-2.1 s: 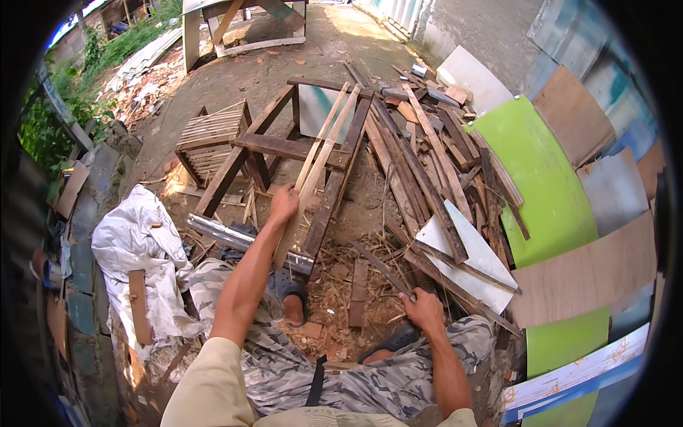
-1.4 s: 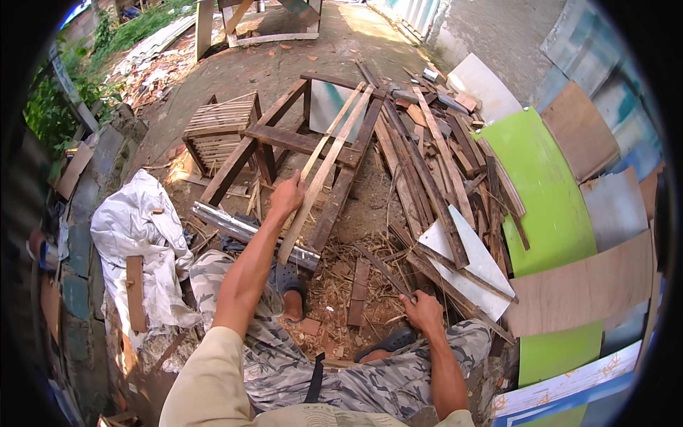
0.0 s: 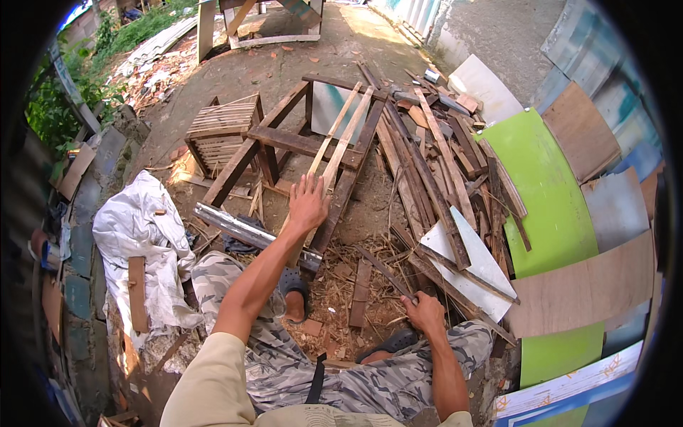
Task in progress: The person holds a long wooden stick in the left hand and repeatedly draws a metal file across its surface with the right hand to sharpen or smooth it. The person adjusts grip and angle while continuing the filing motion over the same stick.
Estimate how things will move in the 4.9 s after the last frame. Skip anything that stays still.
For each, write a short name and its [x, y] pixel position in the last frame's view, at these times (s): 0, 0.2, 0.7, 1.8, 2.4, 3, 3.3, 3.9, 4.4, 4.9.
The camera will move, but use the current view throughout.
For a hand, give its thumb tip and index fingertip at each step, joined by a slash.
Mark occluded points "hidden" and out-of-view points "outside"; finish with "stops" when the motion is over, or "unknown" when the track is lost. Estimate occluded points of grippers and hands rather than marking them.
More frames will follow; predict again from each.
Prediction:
long metal file-like blade with handle: [391, 275] [393, 277] [390, 277] [387, 277] [394, 282] [400, 318] [398, 301] [384, 296] stops
long dark wooden stick: [468, 274] [468, 274] [468, 274] [468, 274] [468, 274] [468, 274] [468, 274] [468, 274] [466, 275] [448, 264]
left hand: [323, 198]/[318, 175] [313, 188]/[307, 173] [311, 191]/[312, 178] [328, 197]/[321, 175] [329, 202]/[323, 177] [364, 281]/[371, 255] [356, 301]/[365, 280] [352, 305]/[361, 287] [355, 321]/[363, 303] [354, 321]/[364, 303]
right hand: [404, 298]/[416, 302] [406, 299]/[418, 301] [405, 299]/[417, 301] [403, 300]/[416, 303] [407, 306]/[420, 310] [406, 336]/[417, 340] [400, 325]/[409, 324] [393, 298]/[396, 297] [442, 261]/[442, 256] [444, 258]/[444, 259]

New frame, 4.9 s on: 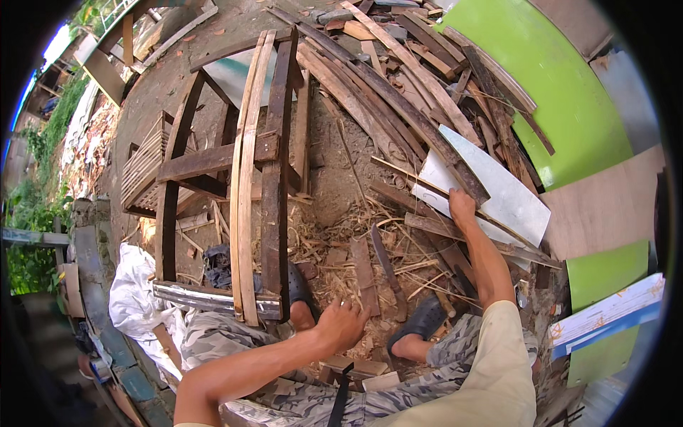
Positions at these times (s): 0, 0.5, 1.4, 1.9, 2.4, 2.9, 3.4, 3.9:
long metal file-like blade with handle: [387, 269] [387, 269] [387, 269] [385, 257] [381, 253] [380, 257] stops
long dark wooden stick: [459, 202] [460, 174] [439, 159] [378, 211] [325, 267] [322, 318] [314, 339] [308, 370]
left hand: [359, 334]/[365, 307] [341, 236]/[317, 209] [371, 286]/[371, 284] [352, 293]/[366, 291] [315, 305]/[319, 314] [305, 353]/[311, 364] [256, 359]/[288, 347] [222, 387]/[224, 339]
right hand: [452, 196]/[452, 196] [477, 184]/[474, 176] [438, 199]/[447, 178] [392, 293]/[400, 287] [391, 313]/[400, 299] [390, 305]/[402, 288] [381, 295]/[389, 281] [370, 298]/[385, 279]

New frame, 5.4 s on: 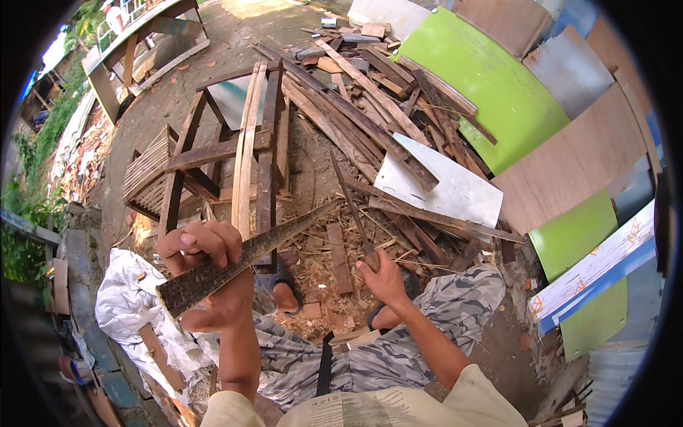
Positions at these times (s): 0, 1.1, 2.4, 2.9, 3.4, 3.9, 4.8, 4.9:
long metal file-like blade with handle: [353, 210] [287, 239] [271, 235] [328, 246] [309, 227] [296, 229] [273, 229] [291, 229]
long dark wooden stick: [261, 246] [262, 235] [260, 246] [272, 235] [258, 234] [262, 228] [264, 226] [274, 226]
left hand: [187, 334]/[196, 241] [205, 251]/[215, 256] [221, 250]/[227, 255] [228, 245]/[230, 249] [226, 243]/[230, 248] [223, 240]/[223, 242] [220, 230]/[219, 242] [228, 232]/[227, 244]
right hand: [359, 263]/[368, 260] [317, 294]/[327, 288] [318, 291]/[325, 284] [333, 278]/[340, 275] [331, 281]/[339, 278] [326, 285]/[332, 283] [314, 283]/[319, 276] [326, 271]/[331, 267]

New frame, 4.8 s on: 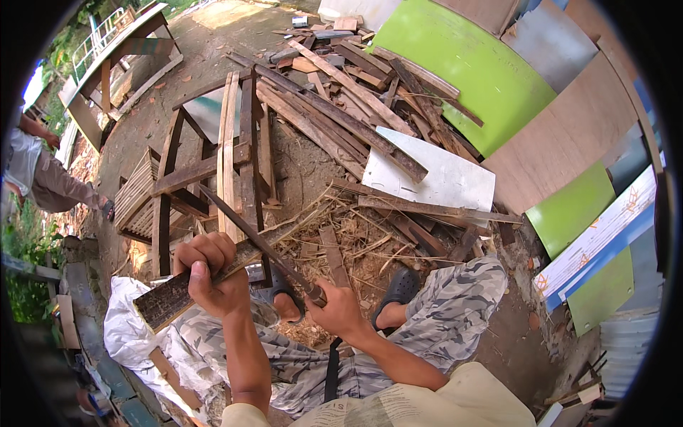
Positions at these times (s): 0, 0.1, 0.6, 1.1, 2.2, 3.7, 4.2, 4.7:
long metal file-like blade with handle: [263, 246] [281, 242] [302, 226] [309, 225] [274, 220] [297, 222] [280, 236] [291, 236]
long dark wooden stick: [245, 253] [256, 252] [258, 247] [262, 242] [273, 238] [256, 228] [250, 235] [248, 244]
left hand: [201, 265]/[204, 274] [209, 266]/[212, 275] [193, 258]/[198, 265] [191, 255]/[199, 260] [218, 251]/[218, 259] [161, 281]/[180, 273] [160, 273]/[177, 273] [175, 273]/[187, 275]
right hand: [311, 294]/[316, 285] [322, 279]/[327, 274] [325, 268]/[331, 266] [317, 274]/[320, 280] [311, 271]/[317, 273] [314, 271]/[320, 269] [304, 285]/[310, 281] [313, 281]/[320, 281]

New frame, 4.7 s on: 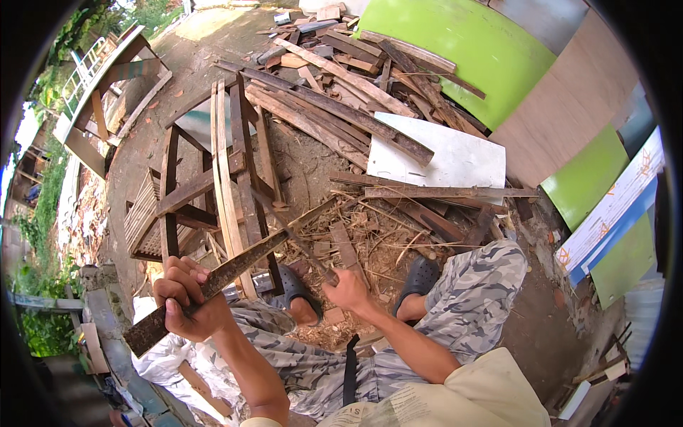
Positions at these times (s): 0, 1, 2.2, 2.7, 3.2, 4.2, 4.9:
long metal file-like blade with handle: [297, 240] [278, 240] [335, 269] [315, 258] [277, 257] [309, 256] [325, 246]
long dark wooden stick: [240, 264] [231, 259] [229, 296] [235, 279] [240, 273] [230, 260] [220, 248]
left hand: [170, 304]/[185, 302] [156, 290]/[170, 292] [156, 358]/[159, 288] [184, 270]/[197, 282] [185, 273]/[196, 279] [164, 256]/[174, 266] [154, 236]/[163, 247]
right hand: [324, 283]/[332, 283] [319, 278]/[324, 270] [359, 307]/[363, 301] [337, 302]/[346, 305] [318, 309]/[326, 307] [334, 294]/[339, 295] [348, 283]/[352, 285]

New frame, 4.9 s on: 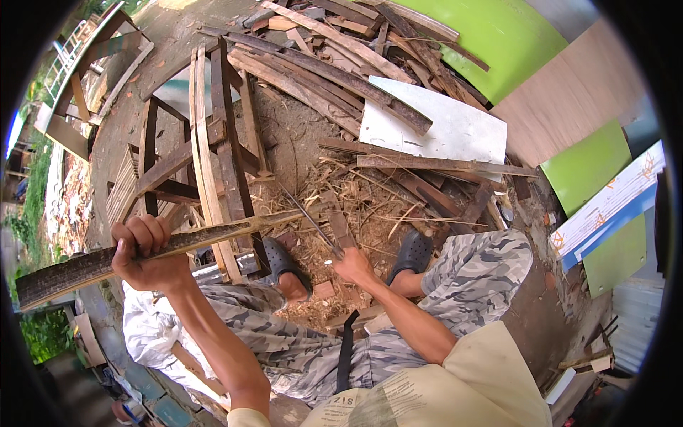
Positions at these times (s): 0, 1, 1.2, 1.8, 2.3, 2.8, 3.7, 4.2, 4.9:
long metal file-like blade with handle: [311, 221] [280, 222] [335, 227] [305, 216] [294, 217] [269, 219] [347, 243] [338, 242] [348, 258]
long dark wooden stick: [192, 240] [195, 232] [202, 227] [208, 228] [206, 229] [206, 235] [195, 230] [199, 231] [194, 239]
right hand: [336, 260]/[340, 261] [318, 264]/[323, 258] [346, 252]/[350, 251] [329, 255]/[333, 252] [325, 258]/[329, 253] [306, 259]/[310, 255] [376, 275]/[379, 271] [369, 279]/[373, 275] [360, 289]/[369, 291]

